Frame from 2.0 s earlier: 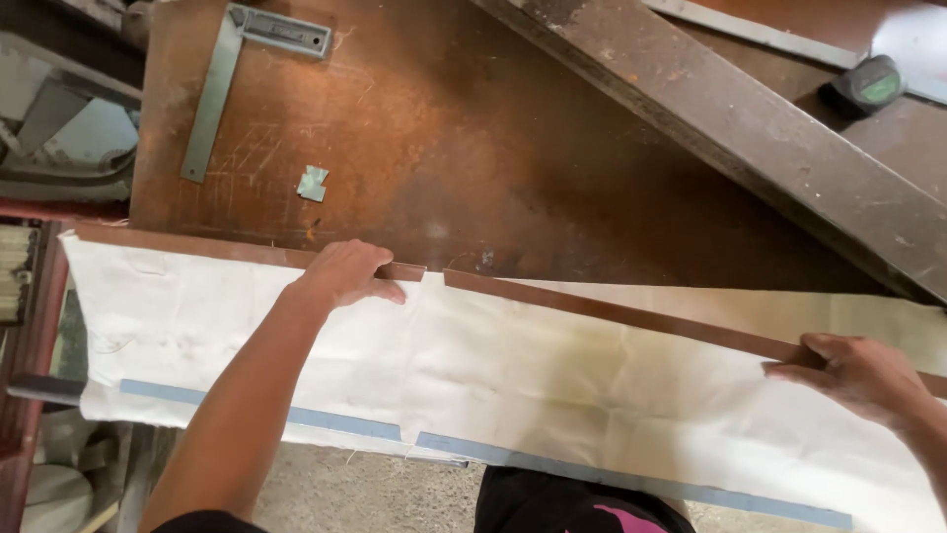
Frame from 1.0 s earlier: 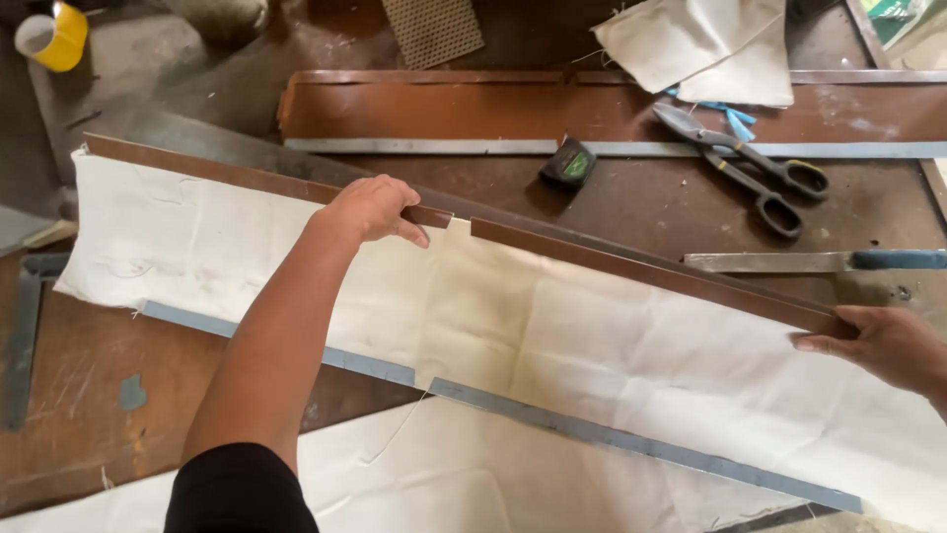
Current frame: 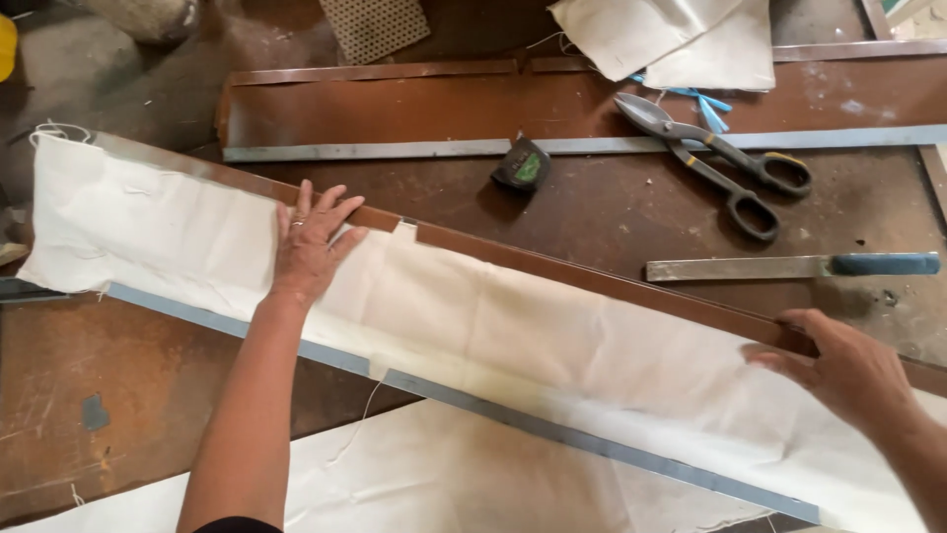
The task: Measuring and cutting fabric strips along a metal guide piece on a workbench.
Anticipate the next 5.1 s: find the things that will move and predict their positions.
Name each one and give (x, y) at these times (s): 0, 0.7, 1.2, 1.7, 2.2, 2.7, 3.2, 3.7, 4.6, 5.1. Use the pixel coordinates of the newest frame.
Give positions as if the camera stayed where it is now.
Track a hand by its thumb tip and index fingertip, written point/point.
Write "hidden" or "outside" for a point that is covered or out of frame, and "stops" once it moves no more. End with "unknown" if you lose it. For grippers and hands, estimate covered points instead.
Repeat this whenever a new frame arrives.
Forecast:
white fabric strip with brown and blue metal edging: (395, 301) (395, 310) (406, 313) (391, 303) (402, 329) (402, 322) (393, 337) (433, 336) (449, 339) (428, 331)
flat metal bar with blue handle: (793, 266) (793, 266) (793, 266) (793, 266) (793, 266) (793, 266) (793, 266) (737, 269) outside (865, 367)
left hand: (366, 231)/(361, 201) (377, 225)/(364, 208) (394, 229)/(382, 211) (352, 219)/(343, 209) (605, 365)/(588, 336) (595, 348)/(577, 320) (682, 381)/(578, 321) (680, 363)/(575, 313) (671, 355)/(563, 304) (684, 357)/(574, 307)
right hand: (758, 359)/(786, 320) (514, 291)/(555, 268) (529, 290)/(554, 268) (596, 300)/(612, 276) (599, 307)/(614, 284) (605, 338)/(613, 285) (608, 324)/(601, 291) (804, 289)/(813, 255) outside outside

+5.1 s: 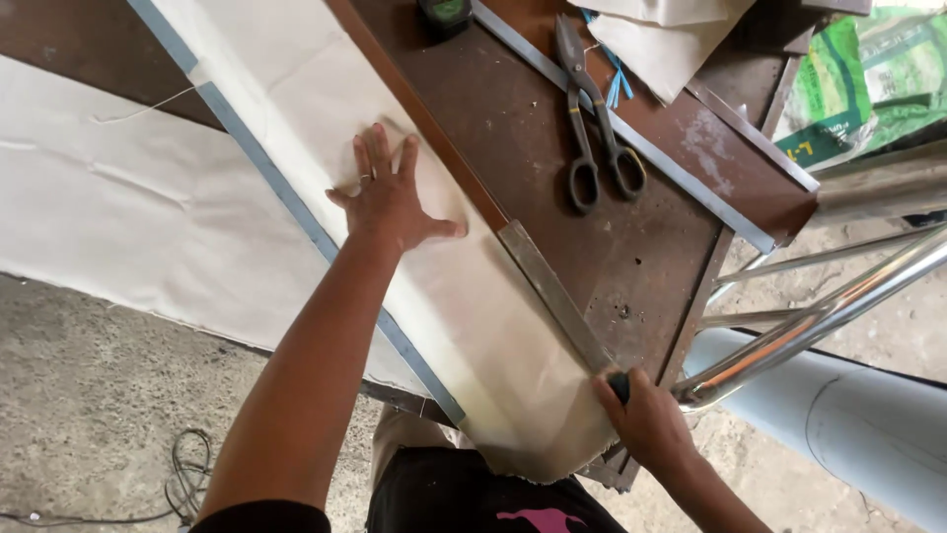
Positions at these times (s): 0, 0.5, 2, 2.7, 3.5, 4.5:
white fabric strip with brown and blue metal edging: (254, 27) (235, 1) (238, 16) (234, 6) (266, 38) (239, 28)
flat metal bar with blue handle: (574, 326) (552, 267) (425, 27) outside (544, 280) (488, 136)
right hand: (607, 388)/(622, 399) (582, 343)/(607, 360) (451, 121)/(479, 140) (428, 82)/(466, 111) (571, 332)/(599, 355) (490, 210)/(517, 250)

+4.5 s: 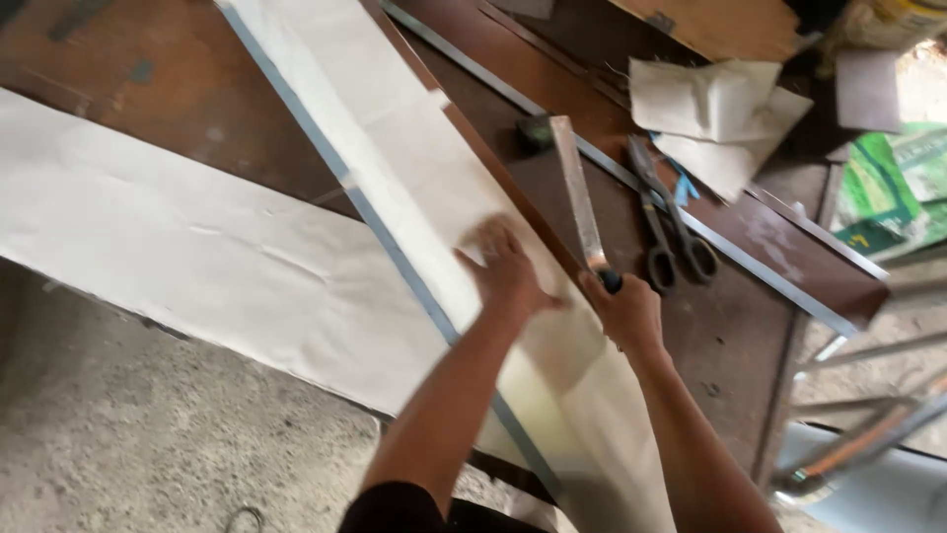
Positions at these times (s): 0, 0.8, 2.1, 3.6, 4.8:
white fabric strip with brown and blue metal edging: (395, 141) (424, 171) (402, 182) (397, 162) (391, 149)
flat metal bar with blue handle: (586, 225) (600, 255) (520, 190) stops
left hand: (567, 307)/(505, 229) (467, 142)/(464, 96) (432, 124)/(441, 109) outside outside
right hand: (586, 285)/(608, 320) (579, 303)/(604, 336) (440, 175)/(462, 146) (437, 195)/(457, 165) (434, 190)/(454, 162)

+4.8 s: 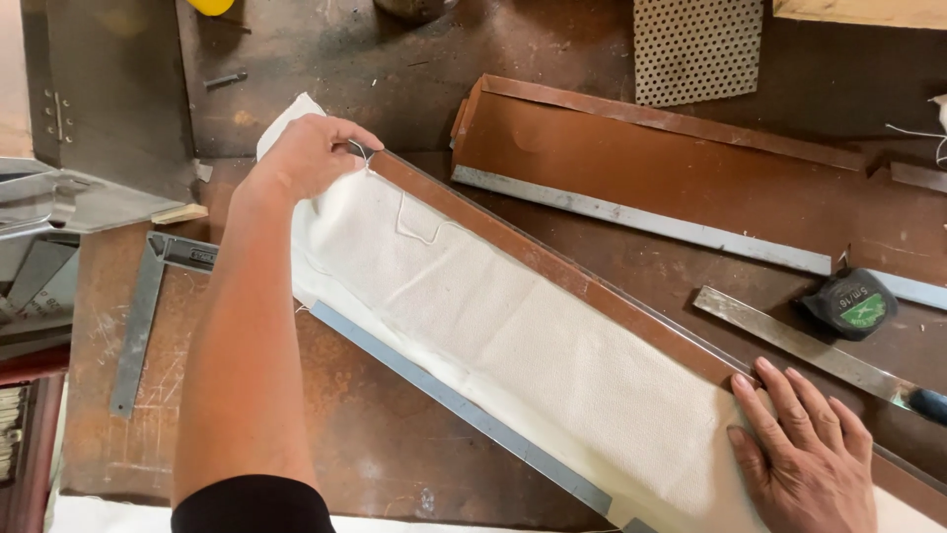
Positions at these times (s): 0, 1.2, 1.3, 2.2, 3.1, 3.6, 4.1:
white fabric strip with brown and blue metal edging: (685, 447) (698, 468) (700, 469) (684, 459) (659, 447) stops
left hand: (351, 165)/(376, 152) (517, 255)/(489, 220) (569, 272)/(536, 232) (559, 247)/(522, 237) (474, 205)/(386, 201) (457, 193)/(371, 203) (442, 194)/(372, 191)
right hand: (734, 442)/(740, 381) (749, 437)/(754, 383) (746, 438)/(755, 383) (738, 401)/(754, 371) (678, 381)/(676, 336) (682, 374)/(677, 340) (583, 352)/(602, 297)

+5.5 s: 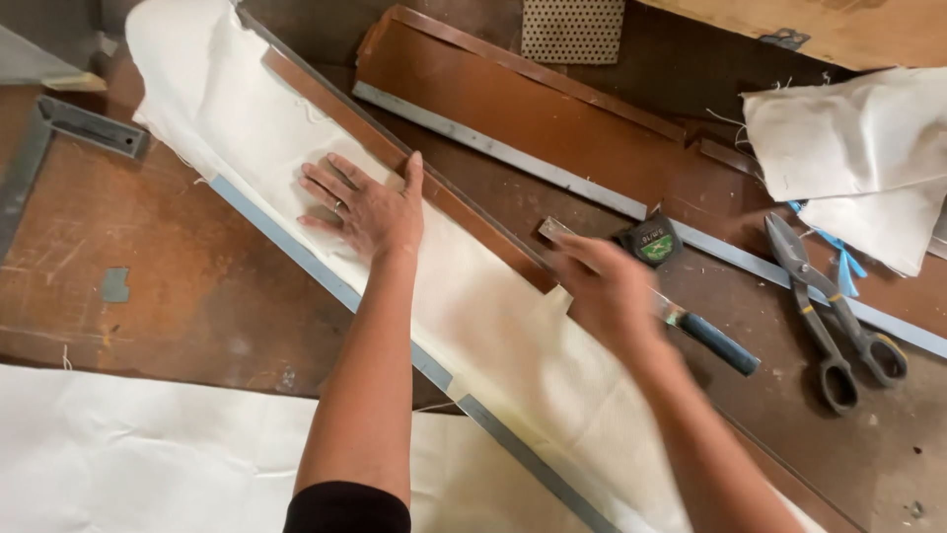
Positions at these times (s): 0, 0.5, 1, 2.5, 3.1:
flat metal bar with blue handle: (654, 302) (644, 293) (634, 300) (558, 209) (460, 110)
left hand: (416, 159)/(333, 158) (420, 156)/(352, 142) (423, 151)/(354, 138) (430, 219)/(358, 146) (434, 215)/(366, 144)
right hand: (551, 268)/(561, 244) (682, 343)/(703, 341) (683, 385)/(706, 392) (592, 277)/(619, 290) (496, 186)/(547, 211)

